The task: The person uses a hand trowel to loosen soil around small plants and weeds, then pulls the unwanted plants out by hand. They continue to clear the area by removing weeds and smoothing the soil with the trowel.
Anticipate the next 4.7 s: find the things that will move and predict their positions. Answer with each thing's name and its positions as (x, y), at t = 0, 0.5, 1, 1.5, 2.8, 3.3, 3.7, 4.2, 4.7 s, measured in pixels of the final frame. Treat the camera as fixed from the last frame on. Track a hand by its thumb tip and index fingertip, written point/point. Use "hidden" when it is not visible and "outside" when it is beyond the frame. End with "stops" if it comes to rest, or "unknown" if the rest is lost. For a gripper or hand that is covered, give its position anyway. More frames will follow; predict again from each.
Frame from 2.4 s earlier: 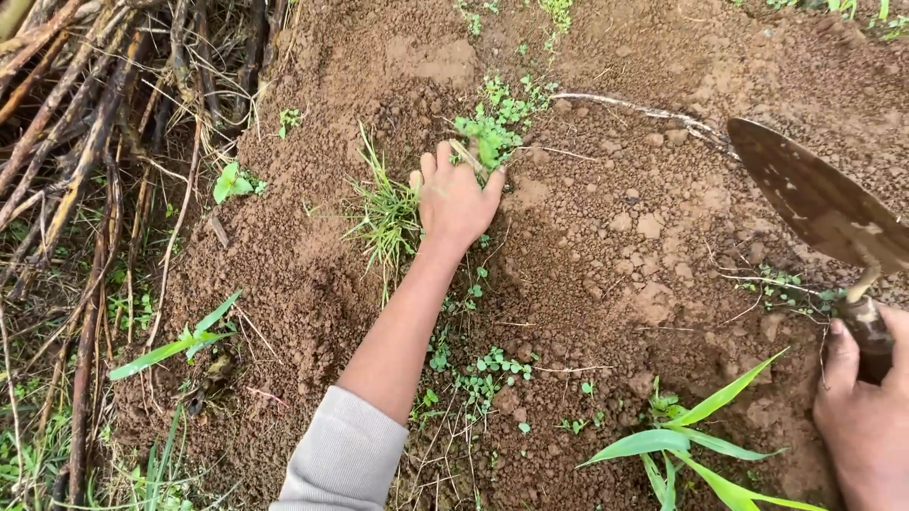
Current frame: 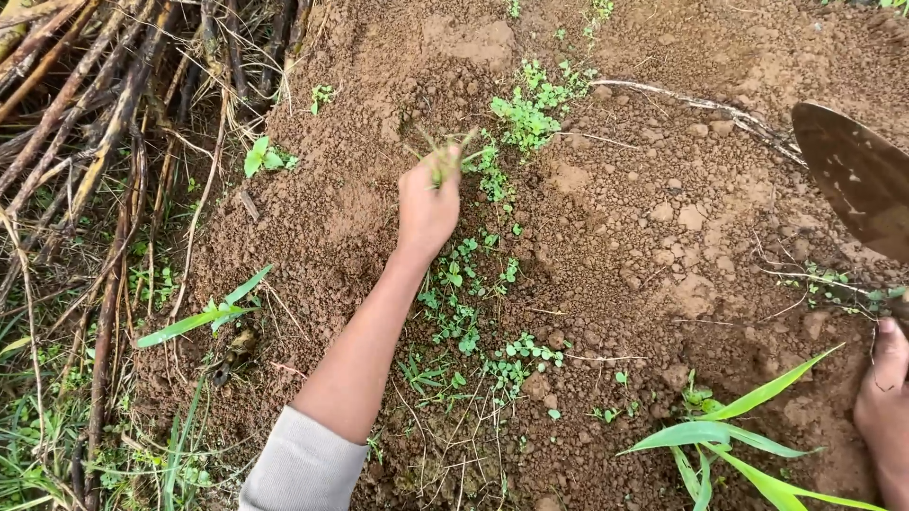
metal hand trowel: (866, 199) hidden hidden hidden (799, 164) (683, 140) (680, 128) (686, 126) (684, 121)
tuft of grass weed: (442, 160) (412, 158) (290, 272) (153, 388) hidden hidden hidden hidden hidden
left hand: (451, 156)/(463, 178) (418, 146)/(433, 180) (307, 237)/(317, 285) (406, 250)/(371, 195) (462, 217)/(475, 232) (531, 148)/(492, 126) (510, 133)/(516, 124) (539, 133)/(525, 120) (522, 114)/(532, 129)

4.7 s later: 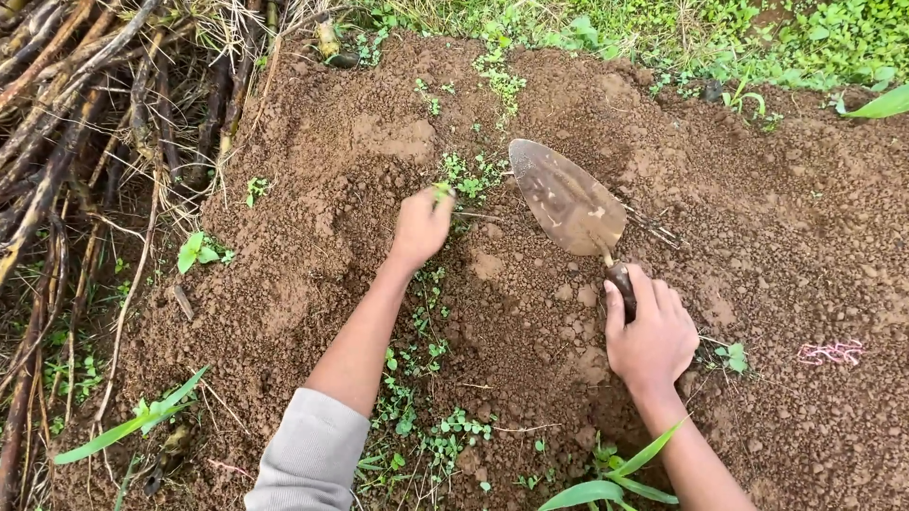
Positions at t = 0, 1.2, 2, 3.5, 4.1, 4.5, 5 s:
metal hand trowel: (579, 213) (582, 215) (585, 212) (586, 202) (484, 215) (410, 224) (303, 237)
bunch of small-leaved weeds: (442, 194) (417, 280) (374, 379) (386, 387) (355, 405) outside hidden
left hand: (448, 202)/(458, 213) (443, 302)/(424, 256) (391, 440)/(393, 339) (415, 411)/(394, 378) (372, 406)/(370, 410) (58, 471)/(91, 462) (54, 482)/(56, 460)

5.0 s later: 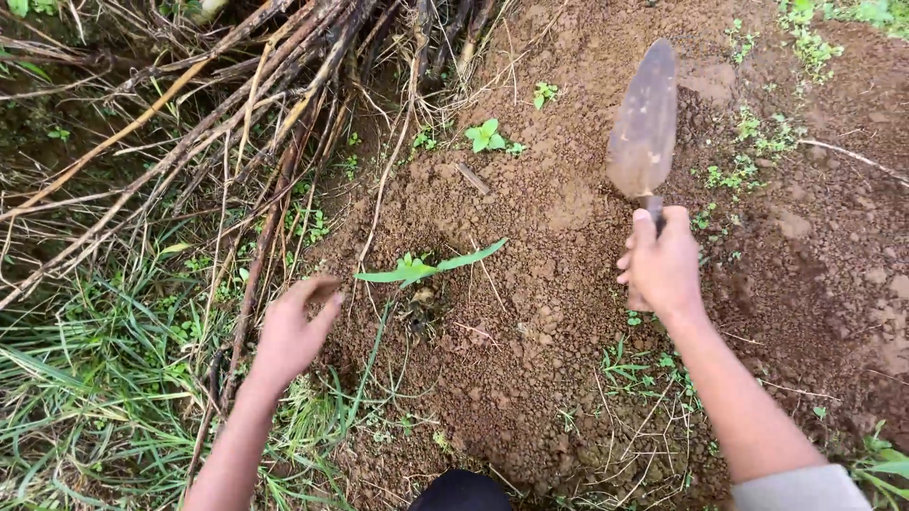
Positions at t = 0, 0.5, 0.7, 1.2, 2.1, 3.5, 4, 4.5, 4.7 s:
metal hand trowel: (642, 146) (646, 143) (645, 142) (646, 140) (654, 133) (632, 141) (684, 96) (671, 148) (679, 195)
broad-leaved weed seedling: (484, 136) (484, 136) (490, 135) (491, 73) (521, 89) hidden hidden hidden hidden
small green weed sprig: (544, 94) (544, 94) (544, 94) (544, 94) (515, 100) hidden hidden hidden hidden
left hand: (346, 303)/(343, 286) (490, 160)/(471, 146) (486, 154)/(485, 153) (503, 89)/(498, 96) (513, 112)/(518, 111) (562, 347)/(550, 310) (561, 350)/(548, 316) (552, 329)/(550, 315) (548, 326)/(548, 314)
right hand: (638, 219)/(640, 224) (644, 214)/(644, 226) (644, 215)/(643, 226) (643, 216)/(641, 225) (646, 212)/(637, 222) (636, 213)/(643, 218) (700, 165)/(715, 162) (687, 215)/(702, 208) (689, 262)/(710, 254)

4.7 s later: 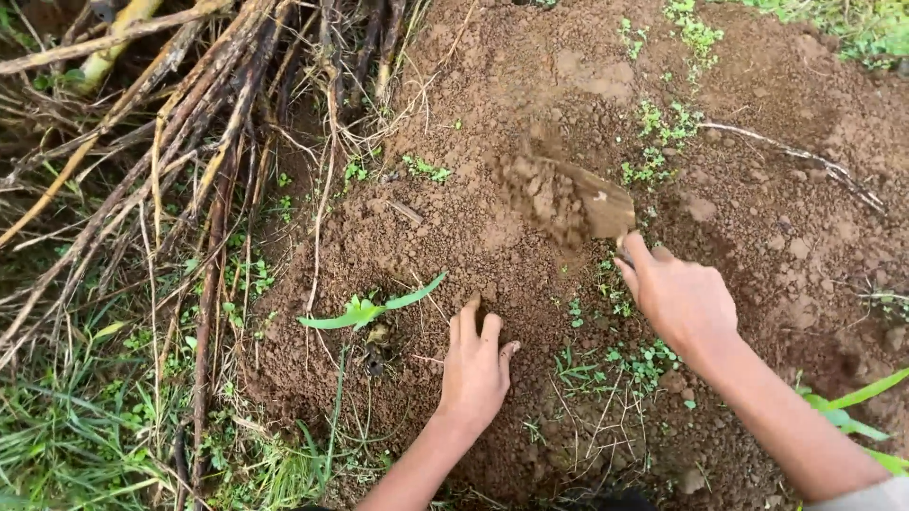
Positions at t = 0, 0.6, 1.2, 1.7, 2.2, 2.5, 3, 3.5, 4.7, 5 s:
metal hand trowel: (596, 199) (627, 109) (580, 177) (588, 189) (623, 208) (622, 208) (620, 206) (620, 204) (623, 166) (618, 90)
left hand: (501, 341)/(499, 330) (498, 337)/(497, 334) (503, 338)/(498, 332) (569, 365)/(561, 336) (532, 243)/(519, 210) (462, 246)/(472, 226) (376, 279)/(383, 244) (388, 241)/(391, 228) (517, 304)/(510, 265) (518, 303)/(510, 265)
right hand: (616, 261)/(633, 249) (629, 168)/(642, 163) (583, 252)/(598, 247) (603, 271)/(613, 265) (624, 279)/(627, 281) (624, 277)/(628, 283) (624, 277)/(628, 287) (623, 276)/(628, 284) (627, 234)/(636, 231) (612, 159)/(622, 157)

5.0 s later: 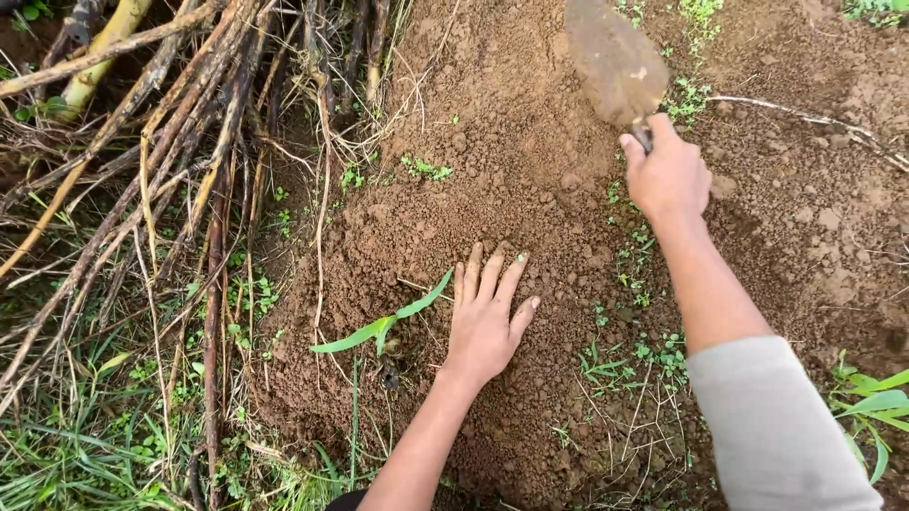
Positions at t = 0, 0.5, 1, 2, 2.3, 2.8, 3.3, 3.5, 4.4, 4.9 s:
metal hand trowel: (622, 71) (553, 125) (544, 210) (584, 176) (550, 206) (531, 127) (523, 189) (527, 191) (586, 189) (585, 193)
left hand: (538, 302)/(526, 264) (540, 299)/(521, 253) (542, 304)/(480, 246) (544, 303)/(481, 244) (541, 304)/(465, 246) (545, 306)/(462, 245) (545, 307)/(451, 249) (546, 297)/(440, 245) (488, 324)/(490, 297) (516, 346)/(503, 291)
right hand: (622, 143)/(632, 140) (568, 191)/(577, 190) (594, 268)/(601, 260) (590, 265)/(606, 257) (565, 295)/(584, 281) (542, 189)/(557, 181) (555, 270)/(562, 260) (567, 277)/(574, 267) (609, 260)/(608, 262) (605, 268)/(610, 269)

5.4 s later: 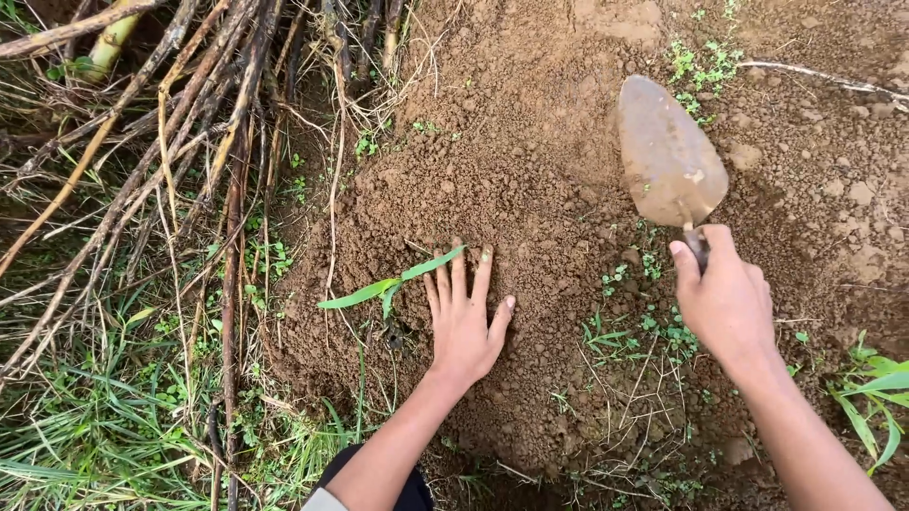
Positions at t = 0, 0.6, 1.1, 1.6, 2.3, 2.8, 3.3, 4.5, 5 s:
metal hand trowel: (675, 168) (572, 194) (617, 46) (539, 57) (527, 133) (565, 173) (599, 167) (603, 163) (606, 163)
left hand: (513, 293)/(487, 245) (513, 284)/(476, 237) (513, 296)/(467, 249) (517, 293)/(470, 252) (517, 294)/(466, 246) (498, 224)/(436, 180) (546, 266)/(536, 244) (575, 245)/(586, 199) (476, 186)/(488, 171)
right hand: (674, 251)/(681, 250) (576, 299)/(592, 294) (622, 114)/(636, 115) (551, 125)/(562, 116) (564, 215)/(573, 207) (604, 251)/(611, 234) (623, 240)/(618, 240) (627, 238)/(622, 239) (631, 237)/(623, 239)

